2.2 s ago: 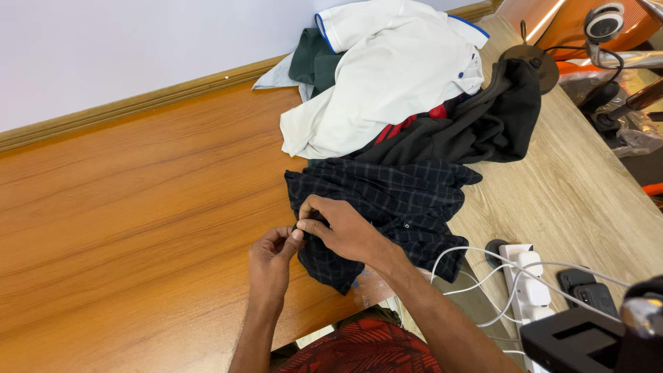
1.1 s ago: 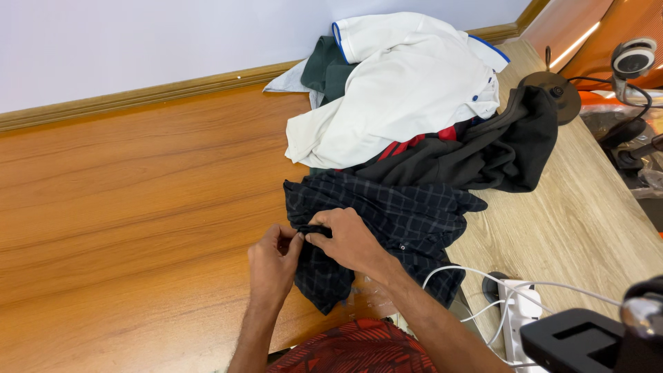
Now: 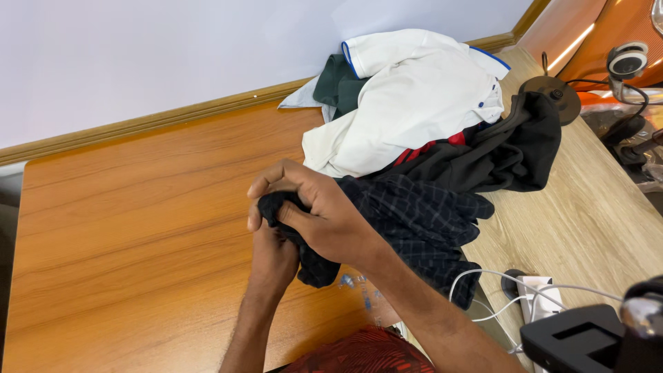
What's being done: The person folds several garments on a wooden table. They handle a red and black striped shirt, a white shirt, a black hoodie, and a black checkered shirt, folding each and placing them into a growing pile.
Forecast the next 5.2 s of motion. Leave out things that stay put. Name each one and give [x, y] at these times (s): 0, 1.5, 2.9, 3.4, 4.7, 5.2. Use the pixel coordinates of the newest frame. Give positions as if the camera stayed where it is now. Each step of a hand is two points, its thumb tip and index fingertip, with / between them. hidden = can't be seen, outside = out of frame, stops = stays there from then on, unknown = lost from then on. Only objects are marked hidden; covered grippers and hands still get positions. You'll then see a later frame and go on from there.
black checkered shirt: [388, 226] [242, 251] [246, 249] [248, 245] [242, 245] [240, 248]
left hand: [295, 218]/[302, 205] [274, 259]/[268, 256] [286, 241]/[286, 243] [285, 240]/[286, 242] [280, 262]/[283, 258] [274, 244]/[272, 241]
right hand: [272, 209]/[254, 196] [317, 223]/[337, 212] [297, 250]/[291, 237] [293, 239]/[294, 231] [295, 244]/[293, 229] [281, 246]/[271, 214]

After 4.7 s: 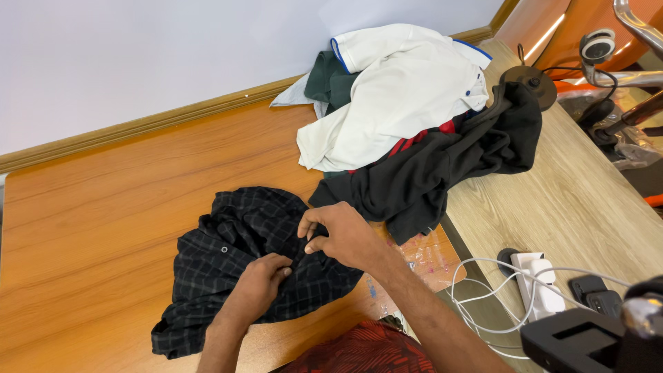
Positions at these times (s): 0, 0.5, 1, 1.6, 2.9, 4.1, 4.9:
black checkered shirt: [252, 254] [250, 257] [258, 258] [258, 256] [264, 264] [276, 266] [275, 268]
left hand: [290, 269]/[291, 265] [284, 251]/[281, 248] [280, 243]/[275, 244] [271, 244]/[267, 246] [276, 247]/[272, 242] [287, 241]/[281, 232] [283, 238]/[285, 240]
right hand: [307, 250]/[304, 236] [294, 253]/[282, 221] [285, 251]/[288, 243] [279, 249]/[279, 238] [284, 262]/[288, 241] [296, 229]/[297, 222] [293, 232]/[295, 220]

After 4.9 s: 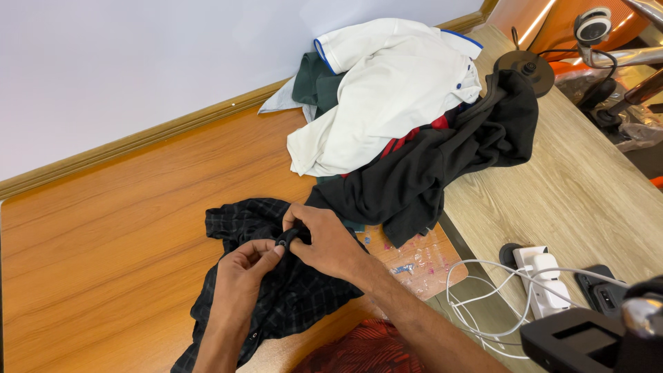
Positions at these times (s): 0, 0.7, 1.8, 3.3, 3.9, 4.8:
left hand: [281, 248]/[283, 250] [265, 251]/[266, 255] [261, 266]/[261, 271] [299, 280]/[284, 283] [283, 302]/[275, 280] [227, 271]/[219, 268]
right hand: [291, 242]/[292, 230] [281, 258]/[272, 239] [276, 270]/[268, 257] [291, 253]/[292, 246] [301, 222]/[306, 221] [274, 250]/[270, 227]

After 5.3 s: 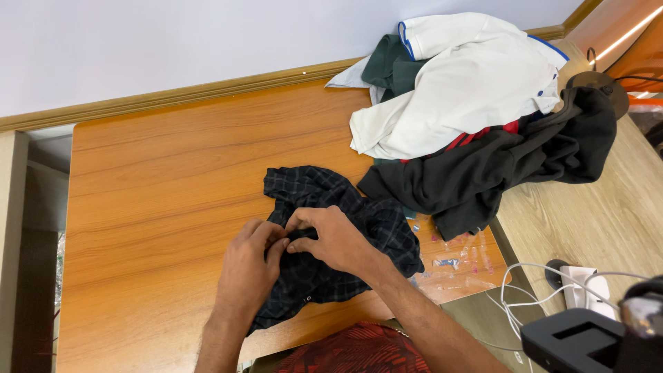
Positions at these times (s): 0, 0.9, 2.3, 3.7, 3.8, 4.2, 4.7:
black checkered shirt: [321, 243] [275, 239] [258, 197] [303, 184] [303, 188] [300, 196] [296, 196]
left hand: [283, 240]/[282, 236] [132, 226]/[125, 209] [52, 200]/[46, 199] [188, 255]/[180, 261] [197, 251]/[192, 255] [195, 282]/[183, 273] [112, 284]/[112, 280]
right hand: [290, 248]/[289, 232] [387, 192]/[373, 176] [461, 111]/[466, 98] [292, 241]/[294, 230] [258, 258]/[261, 227] [227, 283]/[229, 267] [269, 269]/[264, 253]

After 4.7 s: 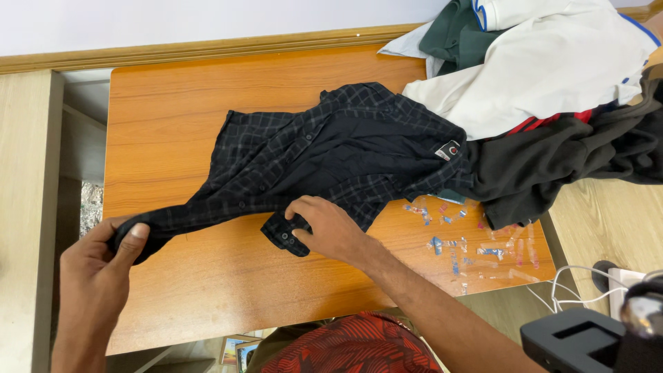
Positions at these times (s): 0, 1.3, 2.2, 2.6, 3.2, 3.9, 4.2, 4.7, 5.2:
left hand: [145, 228]/[145, 225] [206, 229]/[199, 219] [243, 252]/[234, 237] [182, 238]/[169, 235] [197, 277]/[196, 261] [283, 240]/[264, 232] [282, 234]/[267, 236] [271, 218]/[265, 218] [264, 211]/[281, 213]
right hand: [296, 234]/[292, 217] [233, 246]/[242, 225] [247, 259]/[262, 231] [275, 230]/[273, 208] [288, 250]/[287, 245] [314, 260]/[311, 258] [321, 262]/[317, 254] [314, 246]/[311, 240] [325, 227]/[323, 221]

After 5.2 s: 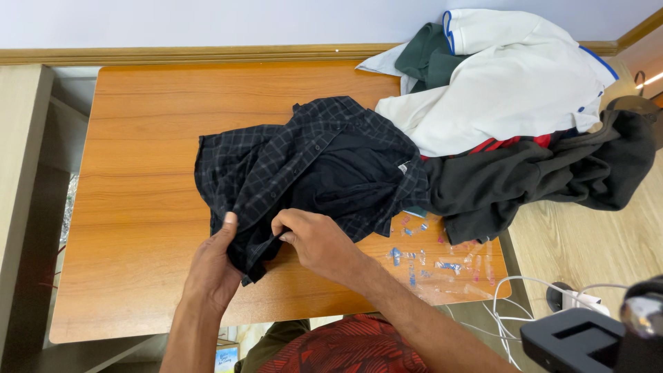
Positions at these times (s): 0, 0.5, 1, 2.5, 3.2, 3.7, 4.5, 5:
black checkered shirt: [309, 178] [322, 181] [329, 182] [329, 184] [329, 181] [327, 180] [328, 177] [324, 173]
left hand: [227, 217]/[246, 220] [272, 240]/[271, 238] [283, 245]/[278, 244] [296, 242]/[284, 238] [299, 243]/[293, 237] [297, 235]/[291, 230] [303, 222]/[300, 226] [300, 213]/[299, 219]
right hand: [282, 237]/[279, 231] [291, 243]/[284, 239] [299, 250]/[293, 245] [298, 246]/[298, 243] [303, 239]/[298, 232] [301, 228]/[296, 225] [308, 224]/[305, 222] [308, 225]/[311, 223]

